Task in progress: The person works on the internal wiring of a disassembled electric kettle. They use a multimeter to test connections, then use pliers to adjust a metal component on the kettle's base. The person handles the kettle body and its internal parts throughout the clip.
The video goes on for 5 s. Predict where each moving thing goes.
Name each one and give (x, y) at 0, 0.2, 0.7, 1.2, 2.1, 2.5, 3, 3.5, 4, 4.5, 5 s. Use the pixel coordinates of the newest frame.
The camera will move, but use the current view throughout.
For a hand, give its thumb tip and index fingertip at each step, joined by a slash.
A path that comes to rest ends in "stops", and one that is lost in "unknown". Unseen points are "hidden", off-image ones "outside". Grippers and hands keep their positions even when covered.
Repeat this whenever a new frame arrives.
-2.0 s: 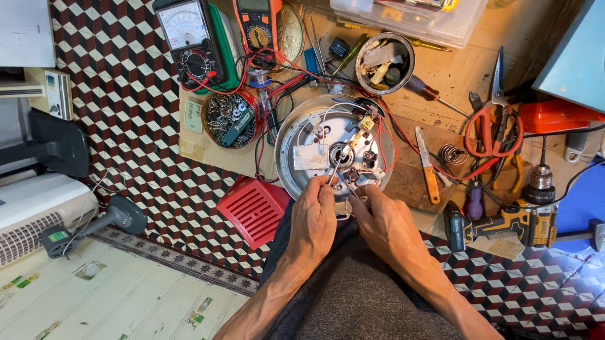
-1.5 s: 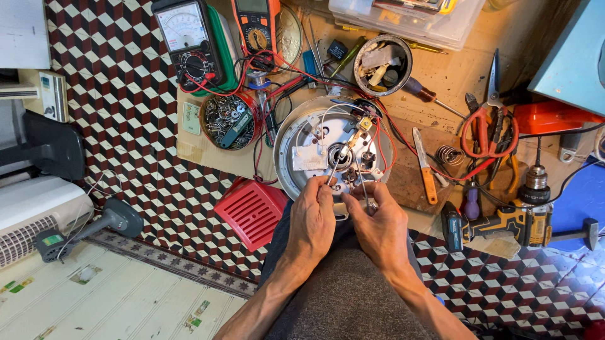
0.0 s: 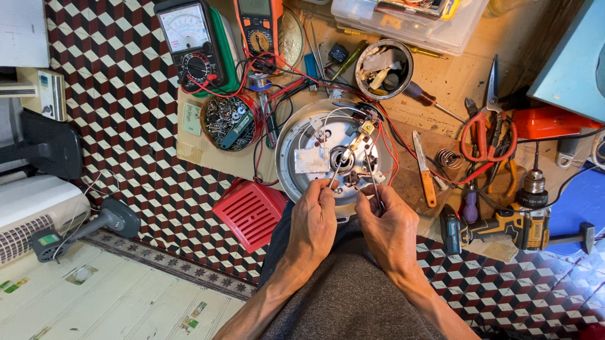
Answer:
thin metal tweezers: (375, 189) (373, 187) (370, 200) (367, 201) (357, 190) (357, 193) (362, 191) (354, 192) stops
right hand: (360, 196)/(365, 193) (359, 195)/(366, 192) (387, 222)/(386, 215) (381, 216)/(381, 215) (368, 202)/(370, 202) (364, 204)/(370, 205) (363, 200)/(366, 202) (360, 196)/(364, 197) (356, 198)/(365, 201) (360, 205)/(357, 195) (360, 197)/(360, 205)

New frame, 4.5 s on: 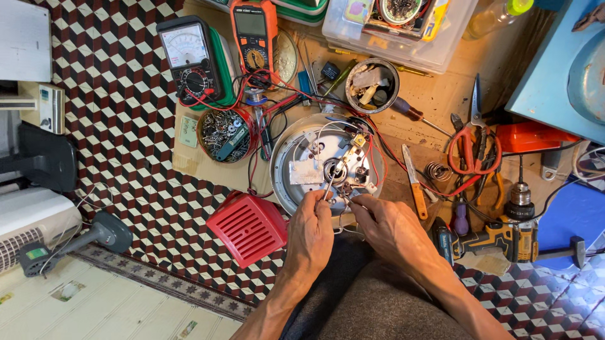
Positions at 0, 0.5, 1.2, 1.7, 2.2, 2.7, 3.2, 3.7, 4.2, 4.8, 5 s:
round metal kettle body with exposed wiring: (327, 168) (327, 168) (327, 168) (327, 168) (327, 168) (330, 169) (329, 169) (330, 170) (331, 169) (332, 180) (330, 181)
steel ring-handled forceps: (329, 188) (330, 185) (333, 187) (331, 189) (330, 192) (331, 191) (330, 188) (330, 187) (326, 188) (333, 207) (328, 210)
thin metal tweezers: (346, 198) (347, 198) (349, 196) (348, 196) (347, 199) (347, 198) (374, 211) (370, 208) hidden hidden hidden
left hand: (322, 199)/(325, 195) (325, 198)/(326, 195) (328, 200)/(329, 196) (330, 201)/(328, 195) (326, 205)/(330, 199) (326, 207)/(329, 196) (323, 204)/(330, 195) (319, 194)/(331, 197) (314, 194)/(328, 199) (323, 222)/(328, 217) (319, 226)/(322, 219)
right hand: (355, 213)/(352, 204) (354, 206)/(354, 215) (355, 208)/(353, 205) (354, 208)/(358, 212) (349, 209)/(352, 210) (350, 210)/(359, 211) (380, 222)/(385, 218) (381, 224)/(376, 212) (393, 202)/(391, 198) (384, 207)/(390, 211) (387, 211)/(387, 210)

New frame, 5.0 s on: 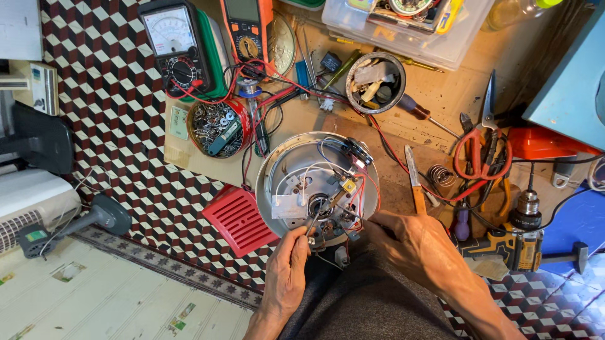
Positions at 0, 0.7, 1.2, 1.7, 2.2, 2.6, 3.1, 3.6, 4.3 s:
round metal kettle body with exposed wiring: (318, 189) (316, 193) (316, 190) (323, 197) (316, 193) (317, 195) (313, 198) (312, 200) (334, 210)
steel ring-handled forceps: (313, 222) (315, 234) (313, 221) (298, 220) (280, 211) (281, 219) (285, 230) (285, 233) (325, 243)
thin metal tweezers: hidden (366, 223) (357, 211) (348, 210) (336, 207) (339, 213) hidden hidden (372, 235)
left hand: (302, 240)/(307, 230) (307, 248)/(311, 238) (302, 235)/(308, 227) (285, 221)/(303, 223) (264, 215)/(283, 216) (266, 220)/(287, 222) (272, 229)/(293, 230) (272, 233)/(293, 232) (311, 255)/(321, 248)
right hand: (372, 230)/(374, 227) (376, 232)/(372, 221) (366, 216)/(367, 217) (361, 218)/(359, 212) (351, 207)/(353, 208) (353, 218)/(356, 212) (345, 220)/(349, 219) (343, 221)/(345, 219) (393, 248)/(385, 234)

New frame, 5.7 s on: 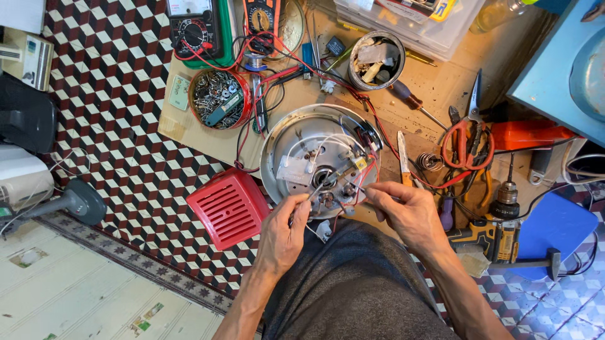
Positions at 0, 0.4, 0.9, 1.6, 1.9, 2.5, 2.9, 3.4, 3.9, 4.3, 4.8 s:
round metal kettle body with exposed wiring: (320, 163) (313, 137) (317, 129) (313, 128) (310, 131) (300, 141) (299, 142) (296, 141) (297, 143) (300, 142) (315, 139)
steel ring-handled forceps: (315, 193) (303, 159) (312, 145) (303, 147) (295, 153) (270, 173) (270, 176) (269, 180) (269, 180) (276, 181) (297, 169)
thin metal tweezers: (359, 188) (347, 145) (370, 145) (357, 165) (350, 169) (327, 179) (321, 179) hidden hidden hidden (361, 192)
left hand: (306, 203)/(306, 197) (295, 160)/(304, 166) (304, 144)/(302, 164) (293, 146)/(307, 152) (283, 151)/(298, 161) (261, 161)/(282, 172) (261, 166)/(282, 175) (258, 168)/(282, 175) (256, 170)/(281, 177) (264, 172)/(286, 177) (285, 165)/(306, 171)
right hand: (373, 193)/(366, 192) (362, 147)/(359, 156) (388, 150)/(384, 150) (373, 177)/(366, 172) (365, 181)/(359, 176) (341, 187)/(345, 193) (327, 187)/(333, 190) (321, 190)/(330, 193) (319, 190)/(326, 192) (326, 190)/(334, 193) (363, 200)/(372, 203)

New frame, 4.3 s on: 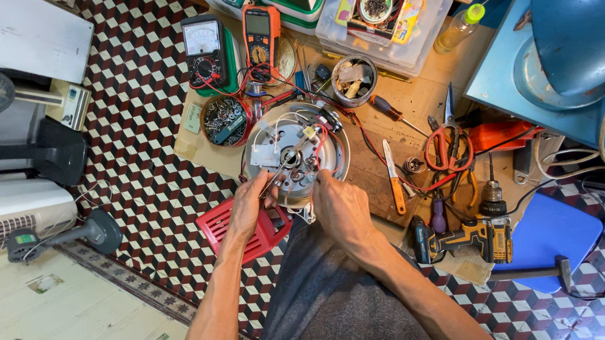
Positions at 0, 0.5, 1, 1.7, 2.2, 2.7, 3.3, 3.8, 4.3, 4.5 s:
round metal kettle body with exposed wiring: (297, 154) (310, 150) (311, 144) stops
steel ring-handled forceps: (272, 180) (292, 170) (302, 160) (303, 159) (302, 158) (301, 151) stops
thin metal tweezers: hidden (345, 182) (345, 178) (314, 168) (309, 163) (309, 159) (312, 158) (311, 160) (319, 163) (322, 140)
left hand: (262, 171)/(282, 178) (280, 166)/(300, 173) (290, 165)/(304, 170) (291, 166)/(304, 169) (290, 165)/(304, 168) (290, 158)/(302, 161) (288, 154)/(302, 160) (288, 160)/(302, 162) (289, 157)/(302, 163) (289, 154)/(302, 161)
right hand: (315, 184)/(323, 187) (346, 188)/(355, 192) (355, 191)/(362, 191) (317, 177)/(323, 176) (308, 177)/(317, 182) (310, 165)/(317, 174) (316, 168)/(325, 174) (313, 170)/(320, 177) (325, 172)/(332, 175) (321, 154)/(327, 149)

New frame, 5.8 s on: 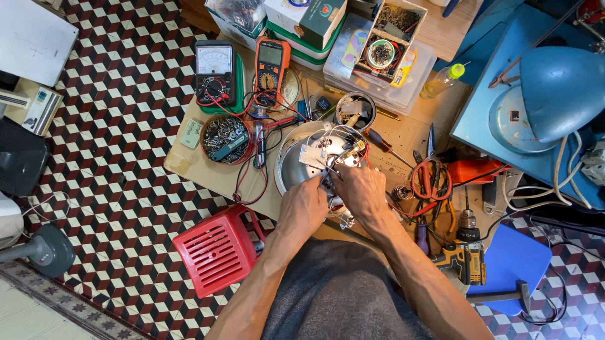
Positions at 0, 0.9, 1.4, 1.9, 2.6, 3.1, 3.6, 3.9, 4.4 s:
round metal kettle body with exposed wiring: (321, 165) (321, 170) (311, 171) (312, 170) (325, 162) (345, 163) (335, 155) (308, 159) (306, 169)
steel ring-handled forceps: hidden (254, 191) (244, 176) (261, 161) hidden hidden hidden hidden hidden
thin metal tweezers: (332, 170) (330, 173) (340, 174) (325, 174) (391, 156) (387, 163) (372, 173) hidden hidden
left hand: (321, 186)/(322, 181) (241, 205)/(251, 191) (237, 182)/(239, 165) (253, 175)/(259, 160) (330, 162)/(330, 145) (345, 166)/(346, 153) (259, 148)/(256, 144) (271, 178)/(282, 178) (276, 178)/(285, 171)
right hand: (331, 173)/(339, 174) (339, 182)/(336, 175) (337, 179)/(337, 172) (326, 176)/(329, 173) (385, 161)/(374, 176) (382, 172)/(372, 181) (360, 176)/(359, 179) (289, 194)/(303, 183) (313, 176)/(317, 183)

